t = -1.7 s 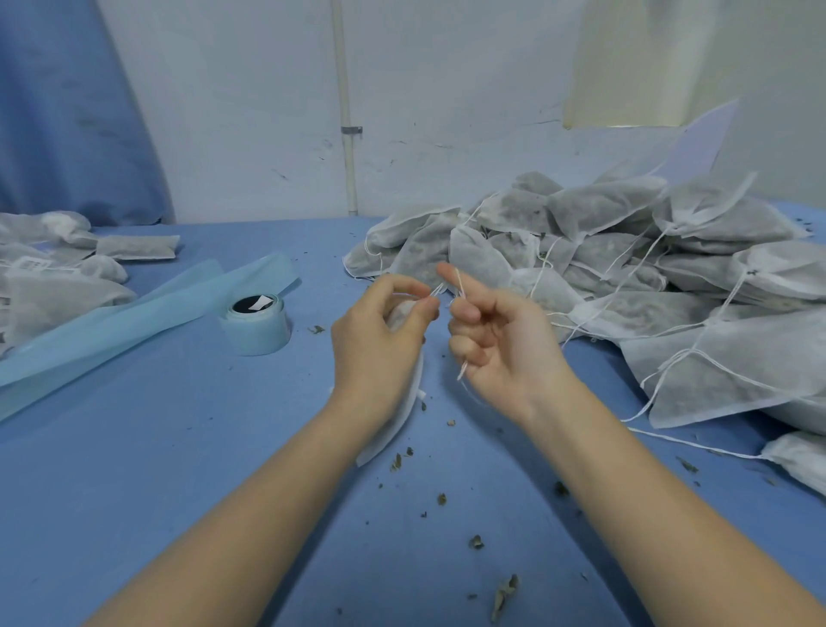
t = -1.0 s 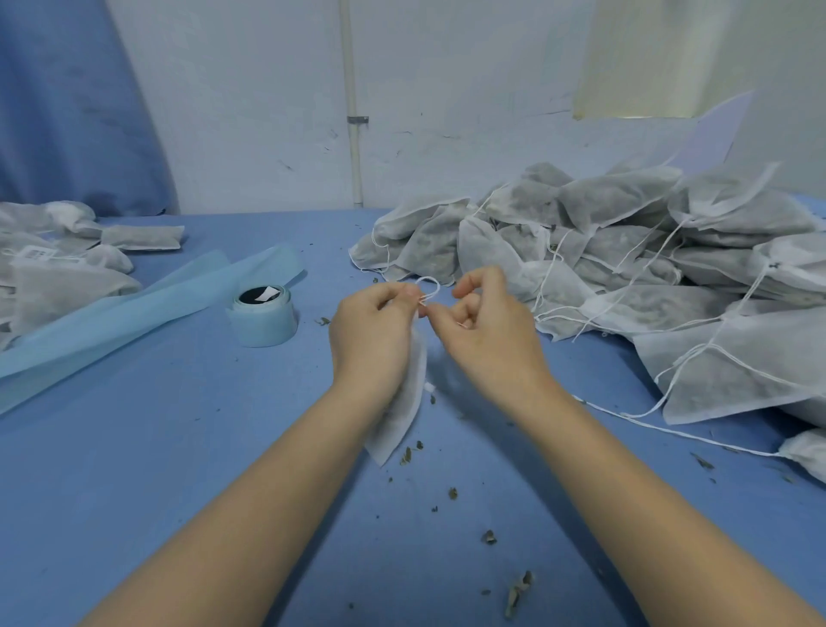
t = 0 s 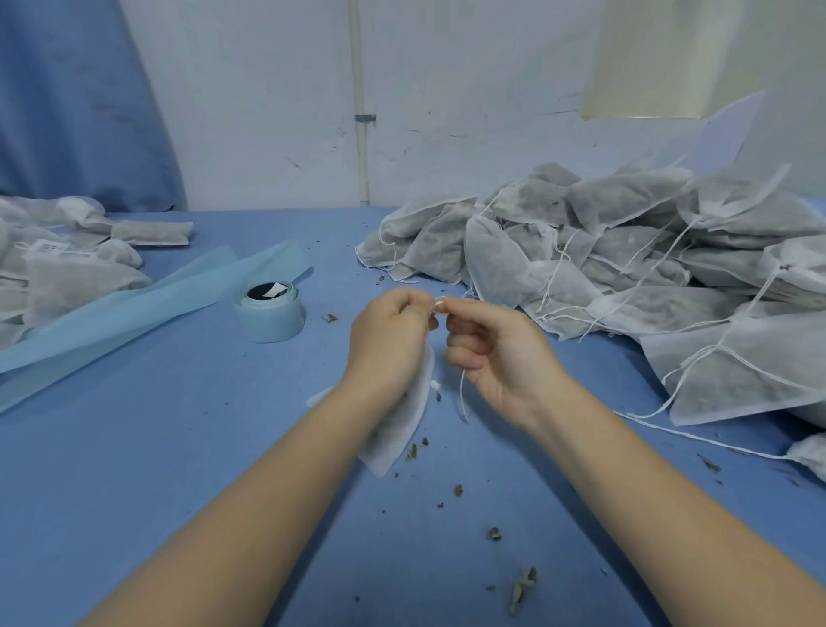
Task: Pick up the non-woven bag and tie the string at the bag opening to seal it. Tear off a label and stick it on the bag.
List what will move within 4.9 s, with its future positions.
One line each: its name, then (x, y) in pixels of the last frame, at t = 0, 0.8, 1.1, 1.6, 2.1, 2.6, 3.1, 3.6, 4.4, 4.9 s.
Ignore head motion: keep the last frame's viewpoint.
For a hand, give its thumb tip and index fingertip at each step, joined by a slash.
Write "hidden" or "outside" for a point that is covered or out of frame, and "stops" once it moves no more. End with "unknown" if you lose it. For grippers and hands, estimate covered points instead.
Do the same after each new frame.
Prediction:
white non-woven drawstring bag: (395, 416) (415, 409) (411, 414) (453, 402) (477, 333) (382, 330) (183, 299) (204, 280) (230, 291) (236, 290)
left hand: (426, 297)/(442, 315) (435, 296)/(433, 301) (450, 282)/(459, 288) (404, 255)/(412, 259) (458, 315)/(467, 320) (411, 329)/(407, 321) (188, 294)/(178, 289) (211, 276)/(199, 268) (231, 284)/(224, 279) (232, 284)/(224, 278)
right hand: (437, 307)/(439, 311) (453, 291)/(445, 305) (454, 276)/(449, 284) (442, 274)/(444, 280) (506, 261)/(506, 263) (410, 327)/(409, 329) (310, 324)/(318, 278) (248, 335)/(277, 292) (284, 321)/(300, 304) (283, 314)/(305, 313)

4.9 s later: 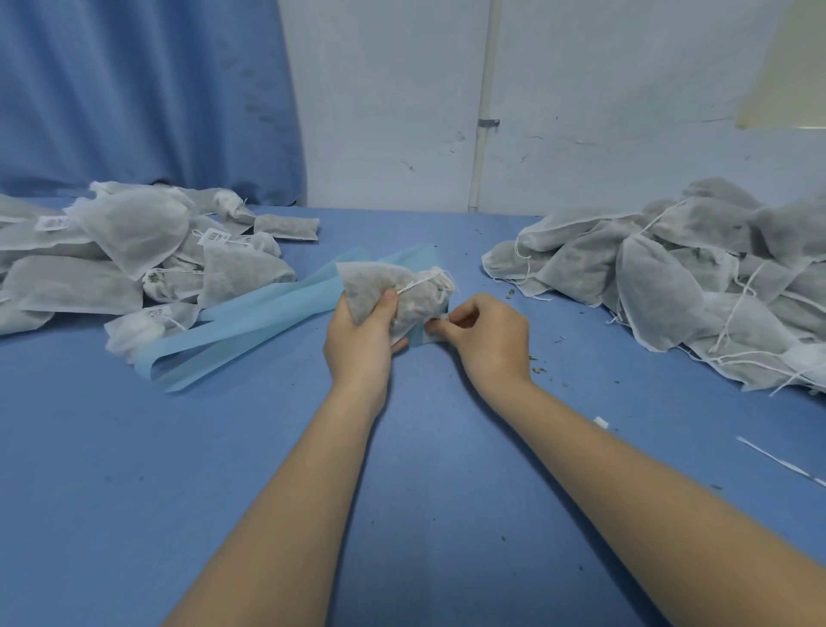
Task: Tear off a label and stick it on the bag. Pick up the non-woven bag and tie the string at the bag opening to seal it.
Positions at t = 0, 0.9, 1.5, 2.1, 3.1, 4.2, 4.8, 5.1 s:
white non-woven drawstring bag: (395, 295) (381, 289) (438, 295) (470, 303) (32, 146) hidden hidden hidden
white non-woven drawstring bag: (658, 292) (658, 292) (658, 292) (658, 292) (658, 292) (658, 278) (606, 340) (554, 347)
white barcode label: (436, 326) (406, 353) (470, 297) (490, 315) (15, 138) hidden hidden hidden
left hand: (389, 288)/(380, 281) (379, 282)/(373, 277) (452, 299)/(450, 277) (485, 334)/(477, 295) (354, 250)/(356, 253) (655, 315)/(628, 315) (564, 345)/(584, 326) (515, 357)/(531, 328)
right hand: (427, 322)/(450, 323) (397, 367)/(416, 348) (461, 278)/(463, 273) (474, 282)/(467, 283) (331, 237)/(314, 246) (695, 328)/(705, 300) (659, 314)/(659, 276) (608, 326)/(599, 355)

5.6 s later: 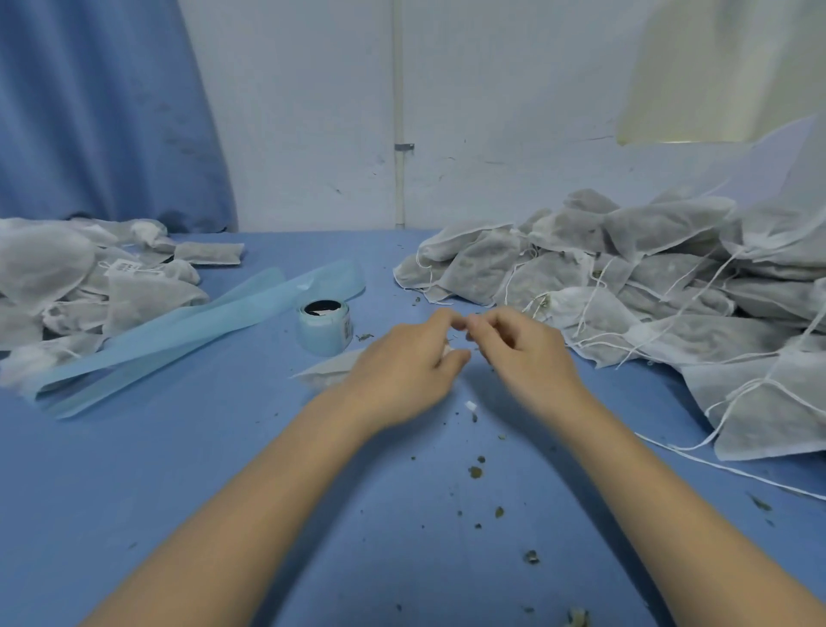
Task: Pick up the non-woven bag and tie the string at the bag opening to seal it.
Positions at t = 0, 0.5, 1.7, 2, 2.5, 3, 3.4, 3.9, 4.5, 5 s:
white non-woven drawstring bag: (346, 370) (342, 380) (318, 392) (317, 394) (321, 395) (320, 397) (434, 418) (438, 421) (428, 374) (374, 328)
left hand: (468, 346)/(467, 325) (455, 330)/(448, 334) (439, 331)/(440, 344) (421, 332)/(418, 356) (430, 339)/(433, 324) (429, 329)/(427, 335) (421, 322)/(423, 331) (418, 305)/(398, 307) (415, 308)/(435, 341) (366, 316)/(372, 320)
right hand: (469, 316)/(470, 342) (485, 335)/(470, 314) (444, 338)/(449, 364) (441, 344)/(433, 353) (450, 341)/(444, 347) (443, 329)/(439, 341) (434, 325)/(439, 337) (444, 308)/(449, 310) (436, 358)/(441, 355) (393, 298)/(388, 290)

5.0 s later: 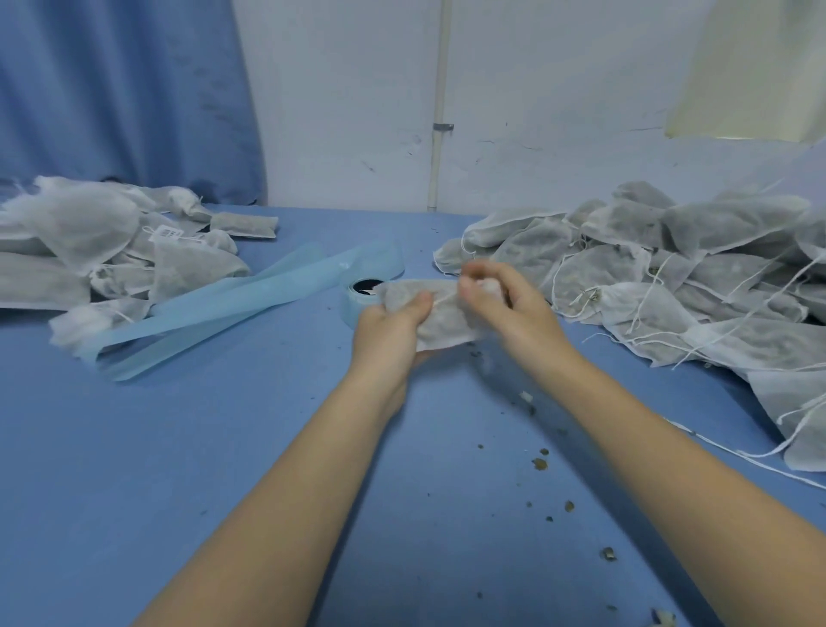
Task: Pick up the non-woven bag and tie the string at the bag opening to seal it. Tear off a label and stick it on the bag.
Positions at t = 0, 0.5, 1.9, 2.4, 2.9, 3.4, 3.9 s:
white non-woven drawstring bag: (436, 312) (356, 285) (365, 281) (415, 280) (437, 293) (414, 295) (154, 215)
light blue label roll: (363, 301) (374, 316) (356, 306) stops
white barcode label: hidden hidden (368, 349) (424, 282) (450, 296) (408, 288) hidden
left hand: (427, 299)/(429, 303) (325, 267)/(320, 283) (336, 263)/(320, 279) (406, 263)/(400, 264) (455, 316)/(435, 274) (401, 265)/(399, 273) (321, 222)/(347, 235)
right hand: (457, 281)/(453, 273) (396, 313)/(379, 299) (364, 360)/(378, 355) (422, 277)/(433, 271) (440, 264)/(444, 257) (419, 299)/(463, 263) (286, 225)/(282, 234)

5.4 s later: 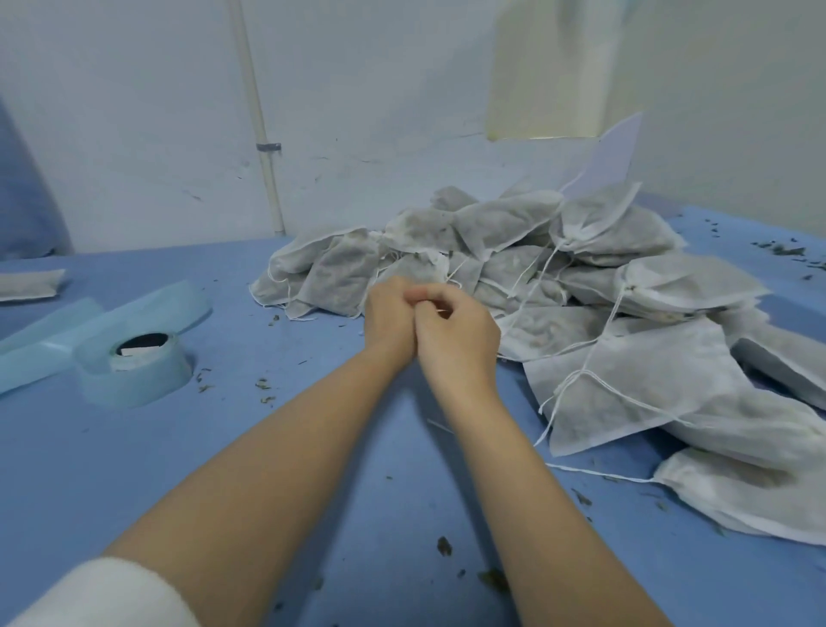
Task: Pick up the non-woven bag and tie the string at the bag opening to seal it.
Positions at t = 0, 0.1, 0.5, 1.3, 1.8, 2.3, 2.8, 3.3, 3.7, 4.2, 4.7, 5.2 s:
white non-woven drawstring bag: hidden hidden (466, 255) (324, 346) (287, 353) (290, 415) (282, 425) (234, 435) (191, 444) (296, 402) (295, 410) (332, 443)
right hand: (426, 307)/(403, 288) (443, 305)/(425, 304) (445, 319)/(435, 311) (372, 314)/(365, 352) (361, 329)/(334, 306) (315, 366)/(270, 319) (309, 358)/(310, 369) (298, 350)/(295, 369) (317, 351)/(305, 359) (317, 343)/(309, 357) (308, 330)/(305, 341) (322, 318)/(321, 320)

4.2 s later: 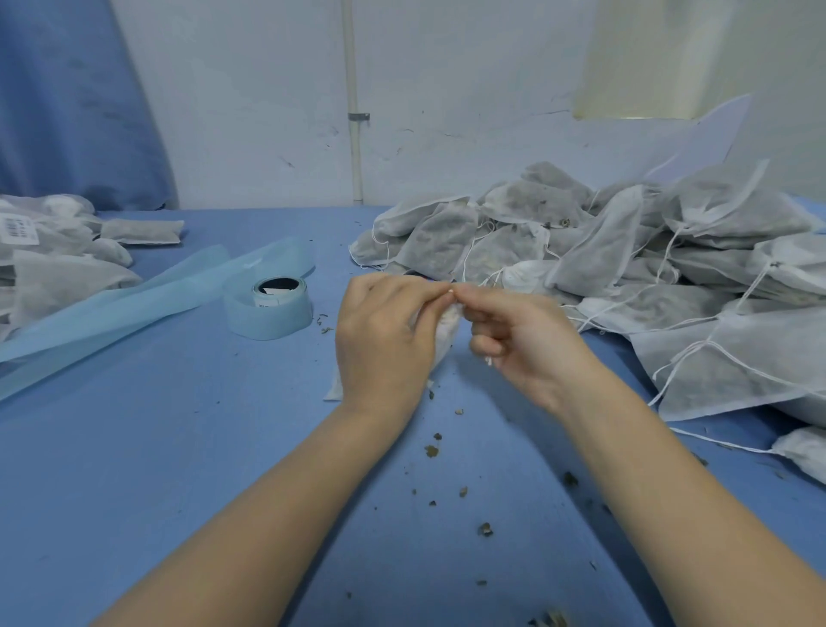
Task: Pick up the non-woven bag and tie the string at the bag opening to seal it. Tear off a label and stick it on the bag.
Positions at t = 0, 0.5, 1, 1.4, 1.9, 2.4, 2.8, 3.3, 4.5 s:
white non-woven drawstring bag: (436, 341) (439, 347) (467, 380) (462, 352) (428, 334) (223, 280) (213, 276) (232, 276) (241, 281)
left hand: (443, 289)/(443, 288) (452, 270)/(462, 278) (415, 265)/(413, 269) (450, 316)/(465, 333) (433, 313)/(440, 325) (204, 274)/(204, 281) (189, 269)/(190, 279) (210, 273)/(213, 269) (218, 274)/(222, 274)
right hand: (454, 292)/(453, 302) (453, 278)/(450, 288) (463, 269)/(467, 270) (491, 269)/(494, 271) (435, 312)/(439, 312) (307, 323)/(323, 272) (258, 324)/(285, 280) (293, 325)/(311, 292) (292, 308)/(315, 307)

